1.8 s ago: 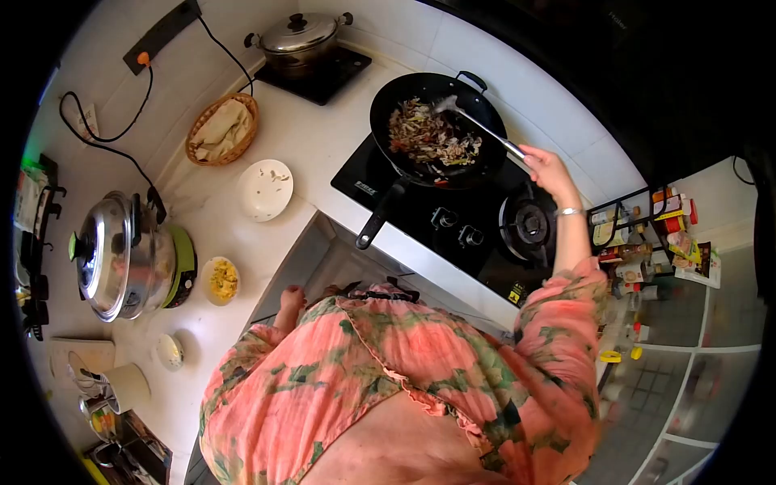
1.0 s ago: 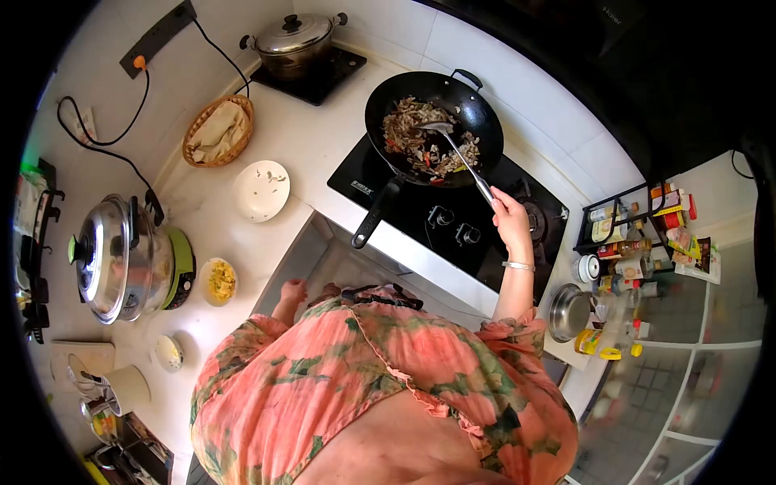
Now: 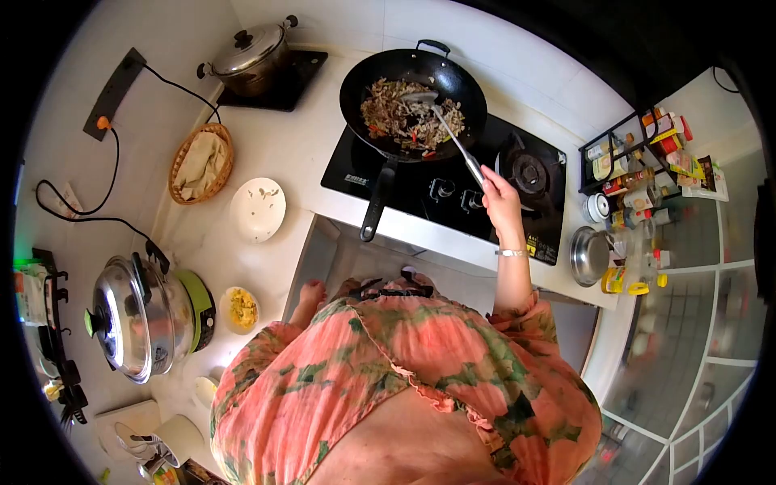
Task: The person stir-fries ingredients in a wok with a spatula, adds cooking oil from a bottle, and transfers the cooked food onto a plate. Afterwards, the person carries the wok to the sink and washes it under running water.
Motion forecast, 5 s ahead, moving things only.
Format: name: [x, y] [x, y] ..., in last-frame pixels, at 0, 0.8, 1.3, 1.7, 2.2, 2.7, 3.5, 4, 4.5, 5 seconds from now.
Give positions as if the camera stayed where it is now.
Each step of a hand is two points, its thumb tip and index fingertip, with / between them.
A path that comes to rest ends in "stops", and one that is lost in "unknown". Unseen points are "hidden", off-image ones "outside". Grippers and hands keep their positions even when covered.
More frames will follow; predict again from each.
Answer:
metal spatula: [457, 142] [485, 146] [489, 163] [474, 137] [462, 141] [440, 156] stops
cooking oil bottle with yellow cap: [630, 280] [630, 280] [630, 280] [630, 280] [630, 280] [630, 280] [630, 280] [630, 280] [635, 280] [632, 317]
left hand: [322, 279]/[323, 280] [321, 278]/[321, 278] [328, 283]/[329, 282] [339, 279]/[338, 279] [338, 284]/[337, 285] [346, 279]/[344, 280] [414, 268]/[408, 270] [430, 269]/[418, 274] [454, 263]/[450, 263] [611, 279]/[613, 268]
right hand: [482, 178]/[481, 165] [514, 179]/[516, 165] [541, 188]/[533, 179] [513, 173]/[511, 161] [497, 179]/[494, 164] [473, 195]/[474, 178] [544, 276]/[539, 271] [612, 305]/[609, 304] [642, 281]/[640, 281] [645, 311]/[638, 316]

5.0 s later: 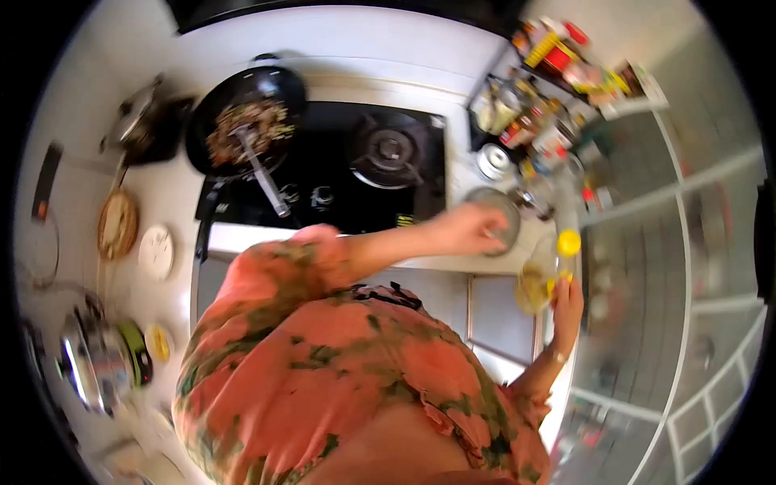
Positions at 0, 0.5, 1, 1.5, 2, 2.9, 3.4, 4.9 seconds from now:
cooking oil bottle with yellow cap: [544, 273] [453, 267] [421, 268] [332, 162] [299, 137] [296, 130] [299, 128] [321, 116]
left hand: [474, 235]/[474, 220] [464, 249]/[453, 225] [417, 227]/[423, 202] [250, 282]/[246, 276] [226, 287]/[224, 283] unknown
right hand: [565, 260]/[558, 268] [468, 270]/[468, 272] [423, 235]/[432, 237] [310, 146]/[333, 147] [263, 129]/[288, 119] [258, 127]/[282, 113] [259, 128]/[282, 111] [283, 88]/[309, 92]

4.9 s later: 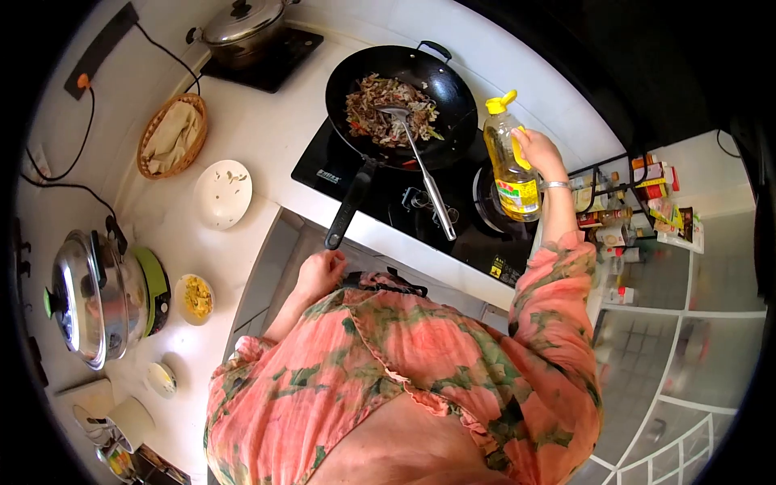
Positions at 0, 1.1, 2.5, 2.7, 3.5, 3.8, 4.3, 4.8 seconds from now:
metal spatula: [424, 170] [424, 170] [424, 170] [424, 170] [472, 148] [418, 91] [470, 115] [428, 94]
cooking oil bottle with yellow cap: [510, 162] [571, 356] [614, 323] stops
left hand: [343, 261]/[338, 257] [572, 339]/[592, 333] [447, 299]/[445, 293] [421, 297]/[417, 290] [331, 299]/[327, 290] [321, 307]/[316, 299] [326, 295]/[322, 286] unknown
right hand: [512, 127]/[519, 140] [558, 336]/[555, 337] [596, 314]/[597, 310] [542, 258]/[534, 249] [530, 125]/[511, 115] [455, 86]/[454, 84] [525, 96]/[511, 89] [477, 71]/[472, 72]

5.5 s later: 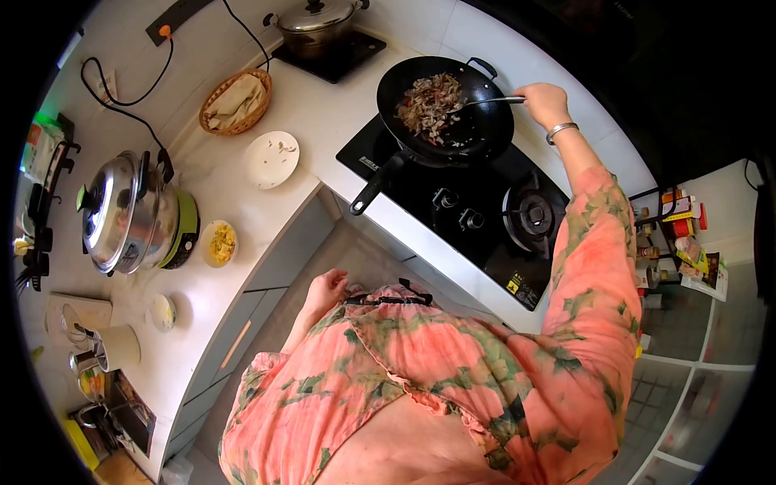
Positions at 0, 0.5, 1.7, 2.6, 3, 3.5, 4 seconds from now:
metal spatula: [487, 101] [476, 92] [476, 124] [520, 111] [480, 111] [441, 114] [497, 102]
left hand: [345, 278]/[344, 270] [347, 273]/[346, 265] [349, 275]/[347, 267] [361, 276]/[359, 268] [354, 282]/[352, 274] [352, 274]/[350, 266] [353, 275]/[350, 267]
right hand: [532, 100]/[520, 96] [529, 103]/[514, 94] [505, 143]/[502, 131] [573, 110]/[561, 105] [527, 97]/[520, 92] [472, 128]/[474, 126] [529, 122]/[530, 116]

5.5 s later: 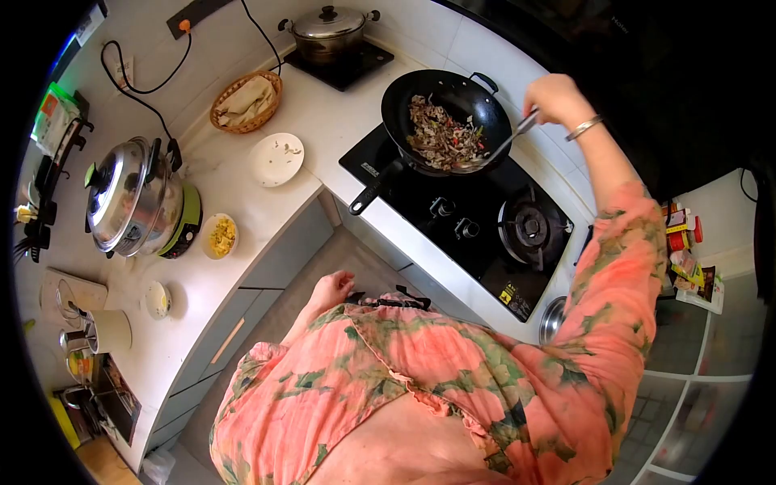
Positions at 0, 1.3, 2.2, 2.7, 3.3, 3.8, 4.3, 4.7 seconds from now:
metal spatula: [506, 144] [543, 161] [510, 182] [466, 146] [476, 157] [471, 122] [479, 97] [478, 113]
left hand: [352, 280]/[351, 274] [360, 275]/[359, 269] [348, 224]/[343, 213] [367, 170]/[369, 156] [371, 178]/[361, 164] [364, 173]/[361, 157] [351, 156]/[353, 144] [342, 148]/[349, 138]
right hand: [543, 113]/[530, 108] [579, 178]/[572, 165] [530, 223]/[532, 207] [482, 181]/[486, 166] [501, 186]/[505, 176] [503, 107]/[489, 106] [501, 100]/[495, 97] [525, 114]/[515, 102]

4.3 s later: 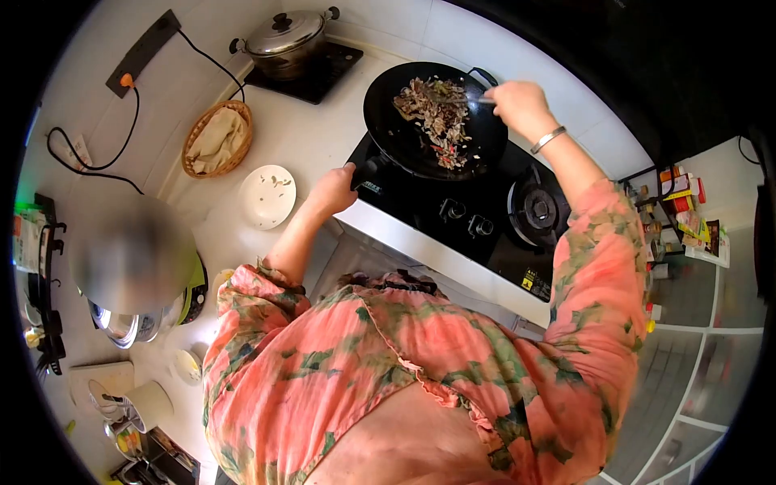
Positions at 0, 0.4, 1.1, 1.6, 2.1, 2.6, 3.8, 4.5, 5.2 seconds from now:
metal spatula: [480, 99] [485, 120] [462, 95] [510, 134] [493, 136] [472, 106] [455, 173] [454, 161] [480, 182]
left hand: [351, 186]/[350, 172] [339, 178]/[343, 164] [334, 175]/[329, 162] stops
right hand: [506, 100]/[498, 96] [537, 117]/[524, 103] [502, 82]/[492, 82] [551, 105]/[536, 99] [543, 104]/[528, 97] [505, 106]/[502, 100] [478, 213]/[481, 196] [476, 202]/[481, 186] [492, 226]/[498, 207]

